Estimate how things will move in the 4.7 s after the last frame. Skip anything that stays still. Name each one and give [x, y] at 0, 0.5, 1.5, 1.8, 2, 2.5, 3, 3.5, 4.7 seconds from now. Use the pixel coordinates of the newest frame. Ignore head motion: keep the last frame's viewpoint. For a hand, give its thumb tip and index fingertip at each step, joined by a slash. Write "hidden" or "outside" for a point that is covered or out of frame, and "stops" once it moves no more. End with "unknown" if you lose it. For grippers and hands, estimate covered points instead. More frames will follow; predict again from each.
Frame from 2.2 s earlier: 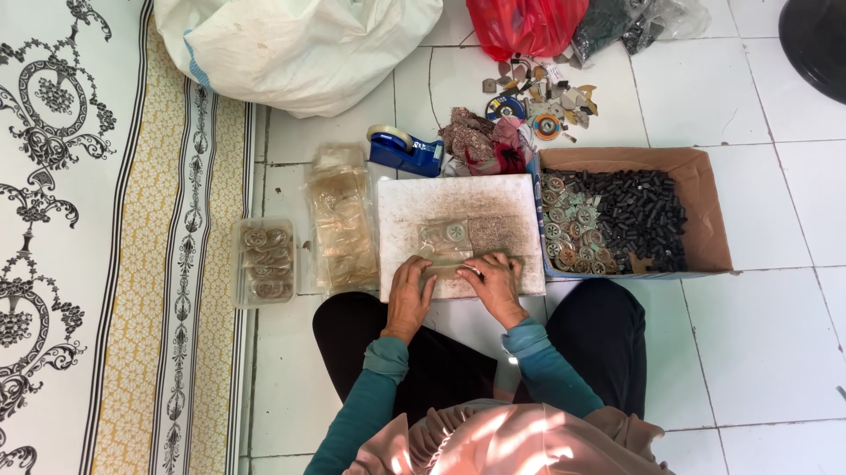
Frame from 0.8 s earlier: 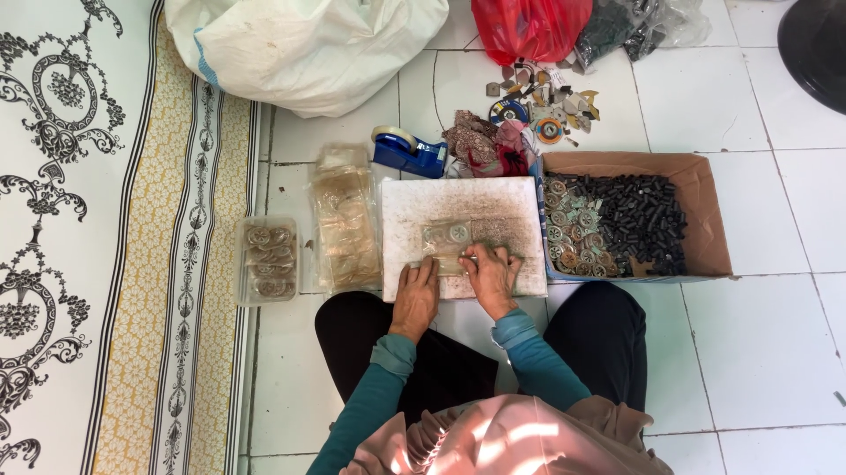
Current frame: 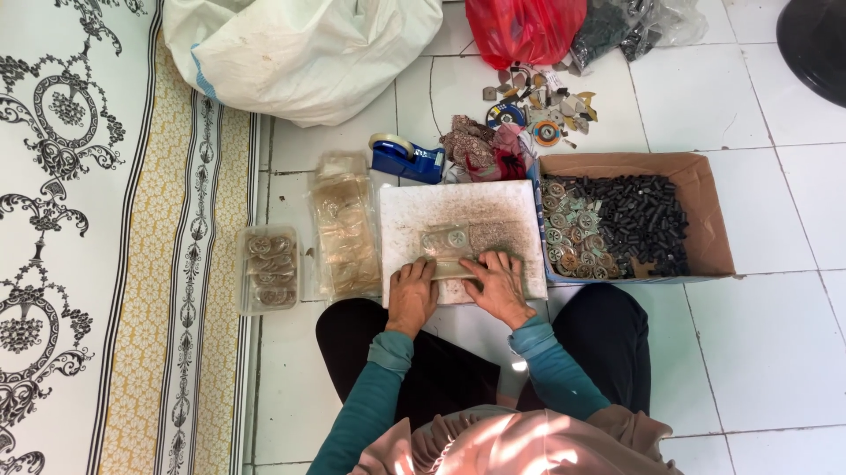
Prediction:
clear plastic packet with metal disc: [453, 251] [451, 249] [444, 242] stops
piece of clear tape: hidden hidden hidden hidden hidden hidden [435, 164] [448, 175] [444, 238]
left hand: [436, 281]/[434, 262] [435, 261]/[435, 261] [448, 255]/[450, 233] [448, 259]/[445, 233] [447, 260]/[443, 233] [446, 258]/[443, 233] [447, 260]/[442, 235] [445, 259]/[442, 234] [445, 250]/[445, 234]
right hand: [463, 282]/[462, 263] [471, 259]/[470, 256] [458, 236]/[465, 232] [461, 195]/[461, 186] [443, 164]/[442, 154] [434, 164]/[432, 162] [436, 159]/[438, 164] [450, 173]/[454, 177] [439, 230]/[437, 227]

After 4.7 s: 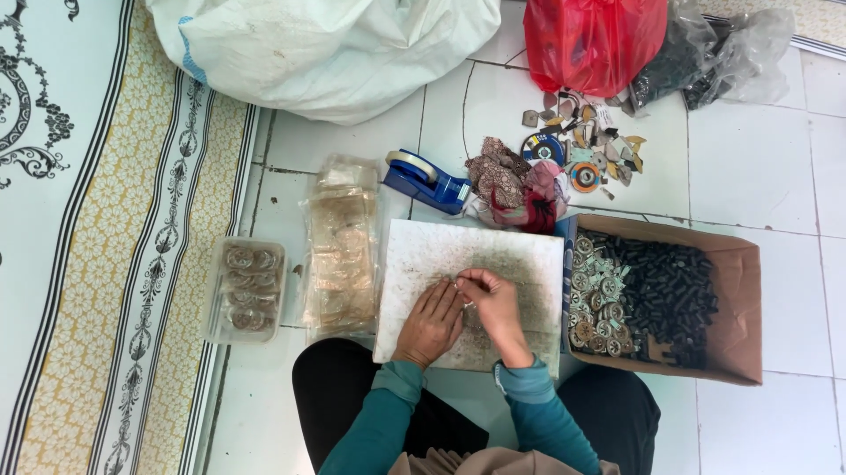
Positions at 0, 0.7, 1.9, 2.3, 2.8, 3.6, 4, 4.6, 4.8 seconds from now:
clear plastic packet with metal disc: [459, 296] [455, 294] [464, 291] [461, 310] [367, 343] [245, 318] [254, 321] stops
left hand: [461, 309]/[464, 291] [457, 307]/[457, 299] [465, 308]/[462, 285] [460, 319]/[460, 295] [367, 333]/[369, 323] [236, 330]/[200, 319] [333, 343]/[327, 323] [451, 343]/[441, 312] [450, 337]/[441, 308]
right hand: [457, 284]/[456, 278] [466, 287]/[465, 283] [486, 287]/[492, 272] [467, 317]/[476, 289] [392, 354]/[388, 318] [275, 307]/[263, 287] [341, 315]/[328, 303] [521, 338]/[535, 319] [523, 334]/[533, 316]

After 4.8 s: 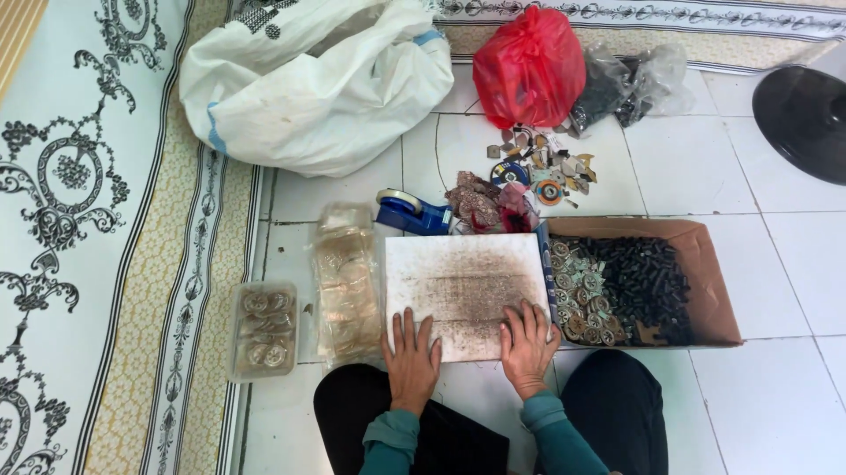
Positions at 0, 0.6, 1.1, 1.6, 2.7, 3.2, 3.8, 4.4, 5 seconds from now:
red and pink cloth: [516, 211] [516, 211] [516, 211] [516, 211] [506, 213] [504, 216] [445, 322] [476, 373] [450, 361]
left hand: [440, 341]/[427, 316] [436, 334]/[425, 309] [560, 365]/[570, 339] [547, 339]/[558, 326] [469, 328]/[462, 298] [468, 327]/[460, 299] [433, 313]/[441, 294] [452, 316]/[463, 306] [303, 428]/[296, 411]
right hand: [502, 326]/[508, 309] [503, 324]/[508, 307] [629, 338]/[675, 341] [623, 330]/[674, 328] [487, 230]/[497, 233] [510, 214]/[509, 221] [454, 358]/[453, 346] [447, 343]/[459, 334] [436, 326]/[432, 314]

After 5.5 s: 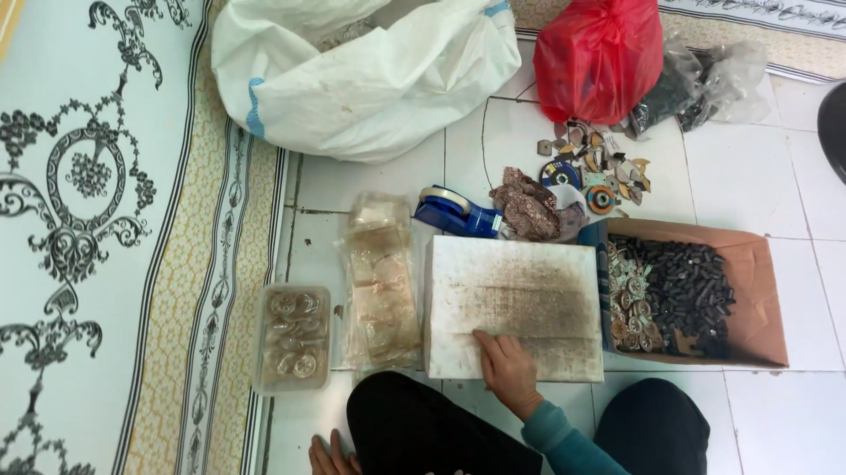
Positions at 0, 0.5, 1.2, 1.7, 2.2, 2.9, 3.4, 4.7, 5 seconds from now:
red and pink cloth: hidden hidden [527, 372] [553, 363] [541, 351] [514, 354] [522, 363] [490, 362] [511, 378]
left hand: [350, 450]/[334, 430] [358, 440]/[341, 419] [325, 429]/[318, 407] [473, 336]/[462, 309] [512, 326]/[506, 300] [500, 328]/[497, 305] [526, 344]/[519, 314] [486, 358]/[492, 346] [507, 357]/[514, 345]
right hand: [484, 348]/[478, 328] [480, 346]/[477, 323] [535, 347]/[531, 332] [552, 345]/[554, 332] [556, 326]/[550, 308] [531, 380]/[521, 341] [584, 333]/[555, 303] [510, 382]/[512, 385] [527, 375]/[531, 371]

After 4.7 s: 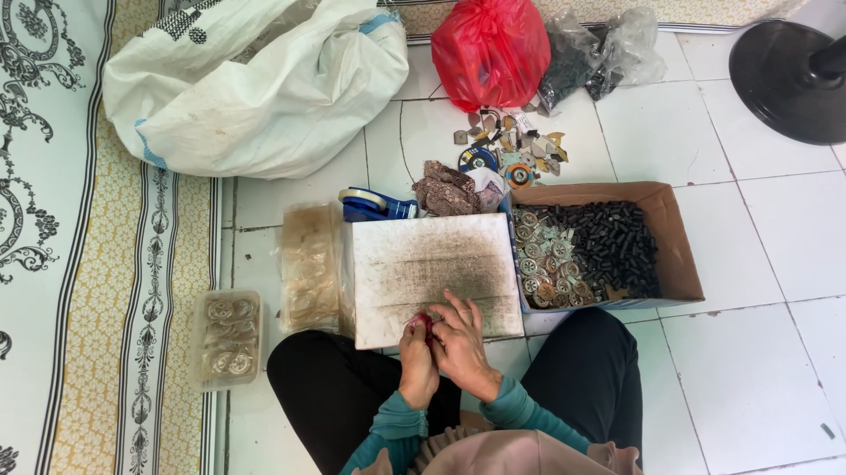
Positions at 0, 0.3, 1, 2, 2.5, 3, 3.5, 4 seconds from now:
red and pink cloth: [423, 326] [444, 337] [455, 218] [432, 178] stops
left hand: [420, 324]/[427, 313] [436, 319]/[444, 307] [449, 306]/[454, 284] [461, 186]/[462, 167] [515, 286]/[511, 284] [513, 289]/[503, 288] [515, 289]/[508, 283] [514, 291]/[509, 281]
right hand: [432, 338]/[435, 341] [453, 331]/[454, 326] [477, 204]/[475, 191] [584, 254]/[579, 245] [558, 252]/[555, 245] [520, 263]/[517, 242] [543, 269]/[531, 261] [524, 263]/[530, 247]

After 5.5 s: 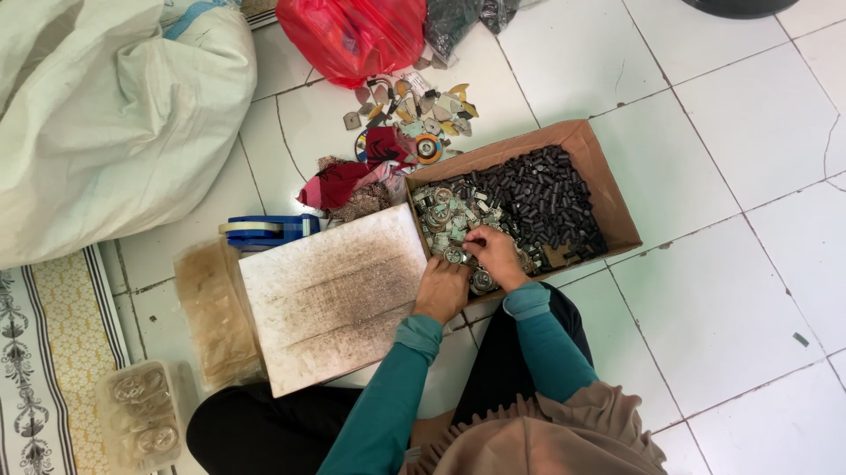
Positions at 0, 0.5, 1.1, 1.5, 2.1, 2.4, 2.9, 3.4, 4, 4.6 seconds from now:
round silver metal disc: [472, 247] [486, 265] [415, 286] [341, 278] stops
round brownish metal disc: hidden hidden hidden hidden hidden hidden hidden [460, 252] [341, 290] [338, 291]
left hand: [465, 276]/[463, 273] [460, 314]/[473, 305] [410, 294]/[413, 284] [336, 301]/[329, 281] [382, 290]/[380, 272] [458, 275]/[464, 256] [455, 272]/[457, 244] [455, 262]/[458, 237] [343, 298]/[341, 282] [387, 277]/[393, 261]
right hand: [463, 246]/[467, 239] [497, 266]/[495, 258] [427, 284]/[423, 275] [348, 271]/[344, 263] [428, 239]/[426, 233] [470, 238]/[470, 228] [462, 243]/[462, 233] [464, 257]/[464, 248] [352, 289]/[350, 280] [407, 258]/[407, 247]

